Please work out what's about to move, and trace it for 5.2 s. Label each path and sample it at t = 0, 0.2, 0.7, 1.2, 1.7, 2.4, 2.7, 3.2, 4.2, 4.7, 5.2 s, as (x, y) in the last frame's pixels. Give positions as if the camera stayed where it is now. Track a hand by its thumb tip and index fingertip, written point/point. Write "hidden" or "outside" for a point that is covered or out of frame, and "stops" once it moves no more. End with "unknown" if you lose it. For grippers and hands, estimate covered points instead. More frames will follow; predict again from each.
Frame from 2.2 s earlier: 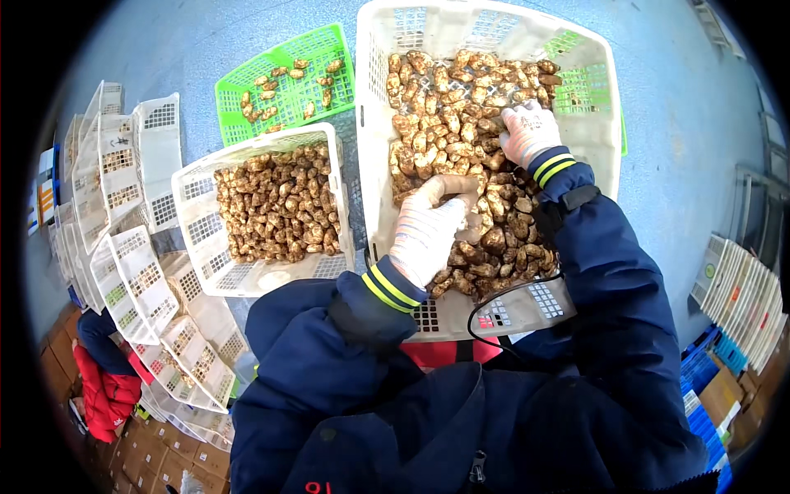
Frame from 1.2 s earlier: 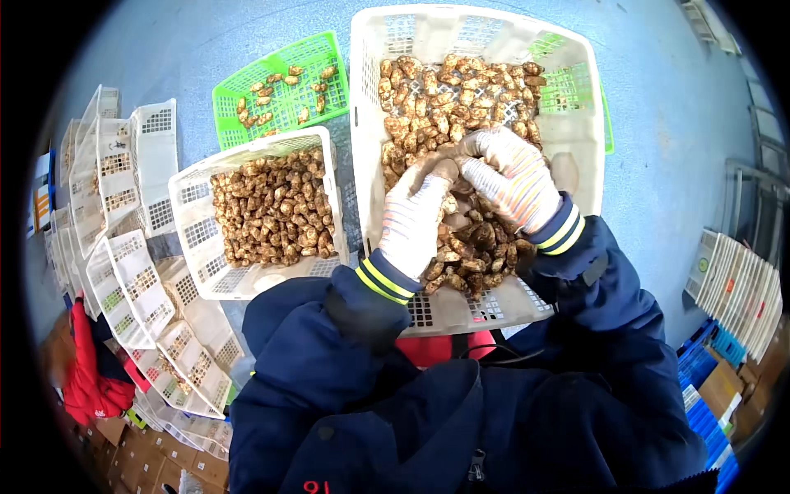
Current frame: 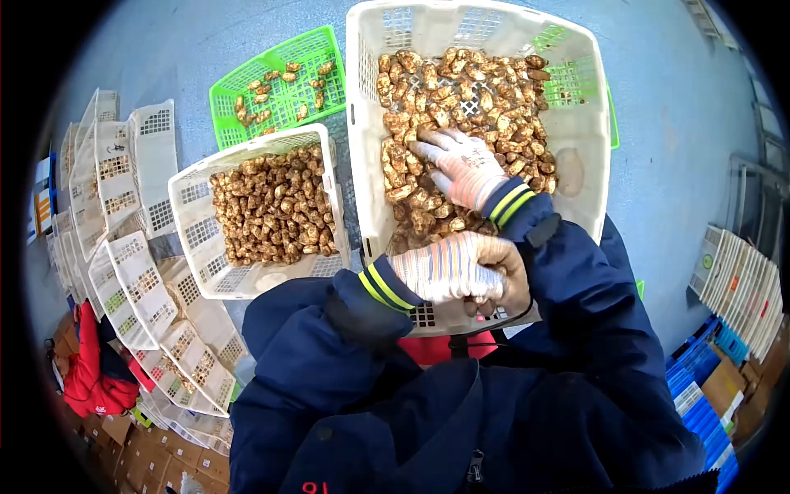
handful of brown mushrooms: (481, 300) (481, 302) (483, 260) (472, 232) (477, 213) (477, 245) (488, 279) (484, 281) (465, 242) (441, 189) (508, 173)
left hand: (509, 295)/(513, 291) (511, 298)/(516, 293) (501, 230)/(506, 228) (477, 199)/(487, 187) (483, 206)/(488, 190) (495, 210)/(509, 215) (515, 259)/(526, 263) (520, 251)/(522, 268) (480, 197)/(492, 207) (425, 147)/(443, 144) (443, 152)/(455, 133)
right hand: (440, 172)/(418, 142) (432, 164)/(414, 136) (513, 110)/(500, 90) (508, 107)/(510, 95) (501, 116)/(493, 103) (508, 98)/(500, 79) (451, 131)/(422, 116) (438, 148)/(414, 134) (477, 101)/(480, 91) (473, 157)/(451, 146) (542, 149)/(500, 136)

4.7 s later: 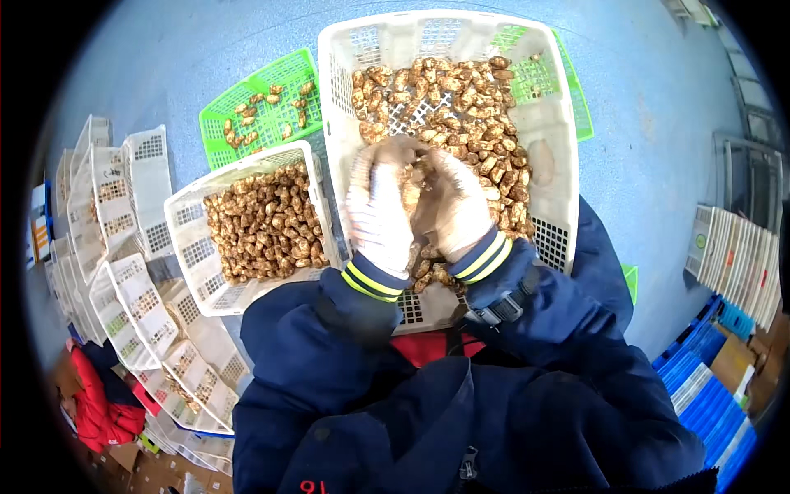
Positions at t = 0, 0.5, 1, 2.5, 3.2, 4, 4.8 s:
large white plastic crate of mushrooms: (448, 161) (448, 161) (448, 161) (444, 150) (449, 154) (452, 156) (470, 151)
handful of brown mushrooms: (412, 188) (475, 168) (601, 113) hidden hidden hidden hidden
left hand: (391, 149)/(409, 147) (407, 151)/(419, 136) (396, 152)/(410, 141) (460, 290)/(455, 275) (462, 294)/(458, 278) (449, 291)/(447, 268) (473, 322)/(470, 303)
right hand: (440, 156)/(420, 149) (505, 143)/(464, 135) (615, 103)/(598, 95) (474, 274)/(467, 259) (469, 284)/(466, 256) (462, 289)/(470, 268) (458, 275)/(460, 256)

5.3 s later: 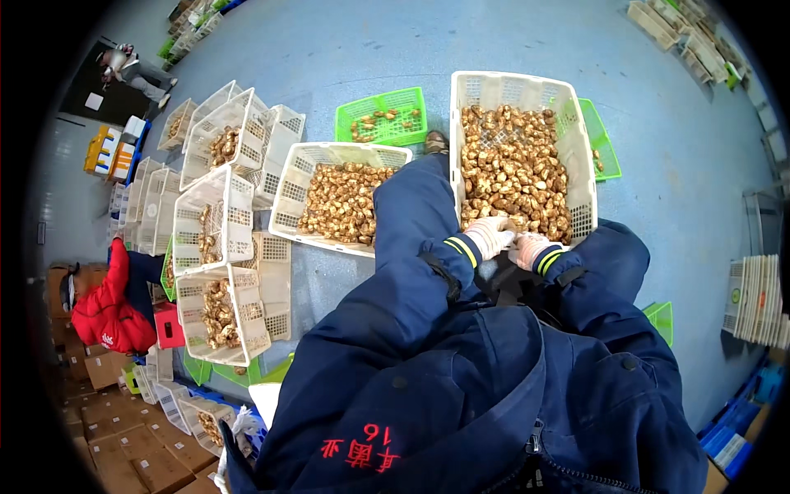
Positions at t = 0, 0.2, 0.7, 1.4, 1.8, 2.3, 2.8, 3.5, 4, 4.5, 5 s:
large white plastic crate of mushrooms: (517, 161) (514, 163) (512, 170) (510, 175) (520, 168) (515, 147) (513, 159) (494, 179) stops
left hand: (510, 233)/(509, 232) (504, 234)/(505, 232) (519, 223)/(520, 220) (529, 230)/(526, 224) (510, 232)/(514, 228) (510, 196)/(515, 193) (505, 230)/(514, 220) (476, 198)/(480, 192) (482, 205)/(486, 196) (477, 204)/(483, 200) (482, 194)/(486, 188)
right hand: (508, 253)/(515, 245) (508, 253)/(511, 244) (508, 258)/(510, 249) (521, 269)/(524, 255) (549, 241)/(547, 237) (548, 200)/(546, 197) (545, 234)/(541, 222) (616, 179)/(612, 171) (605, 184)/(600, 180) (599, 186)/(596, 183) (597, 185)/(593, 182)

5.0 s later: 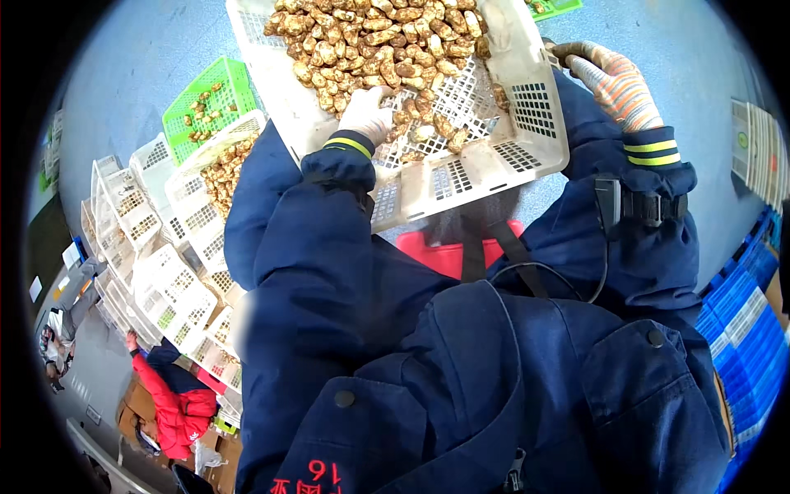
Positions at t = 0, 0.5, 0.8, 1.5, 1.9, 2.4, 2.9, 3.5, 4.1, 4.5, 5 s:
left hand: (383, 107)/(387, 92) (377, 114)/(383, 107) (378, 109)/(379, 98) (427, 102)/(429, 91) (429, 110)/(432, 103) (422, 82)/(422, 70) (436, 96)/(429, 74) (443, 104)/(442, 92) (351, 64)/(350, 37) (402, 92)/(394, 70) (377, 112)/(373, 103)

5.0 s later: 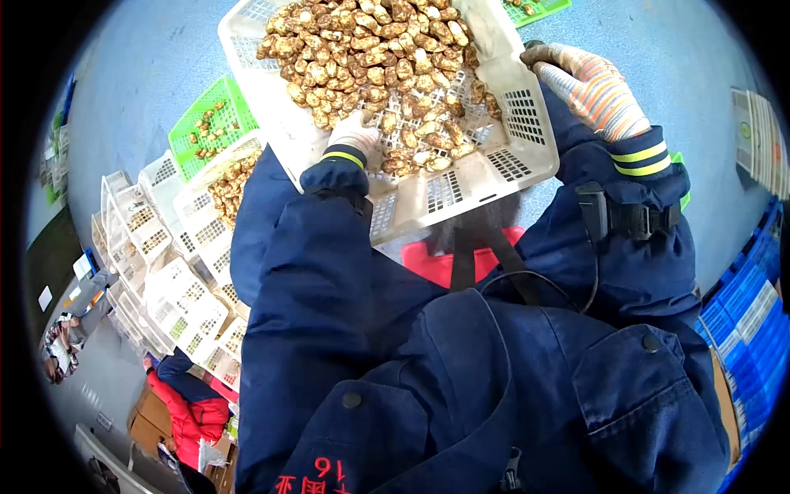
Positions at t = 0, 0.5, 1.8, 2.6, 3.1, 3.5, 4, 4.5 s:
left hand: (374, 126)/(370, 117) (377, 145)/(376, 151) (410, 165)/(412, 164) (420, 182)/(416, 171) (428, 180)/(418, 168) (347, 84)/(398, 87) (396, 110)/(382, 94) (385, 114)/(373, 95)

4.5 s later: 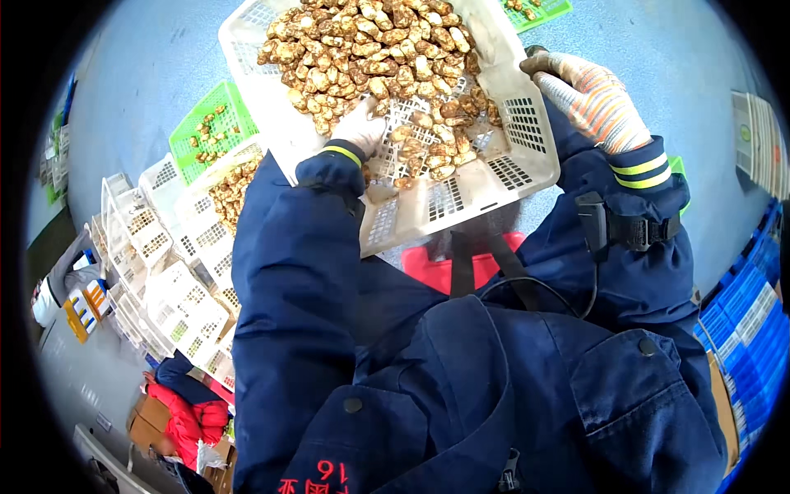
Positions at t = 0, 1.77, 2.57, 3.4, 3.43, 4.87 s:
left hand: (384, 121)/(372, 101) (348, 125)/(357, 113) (364, 153)/(355, 143) (345, 107)/(347, 98) (346, 111)/(348, 104) (348, 116)/(341, 110)

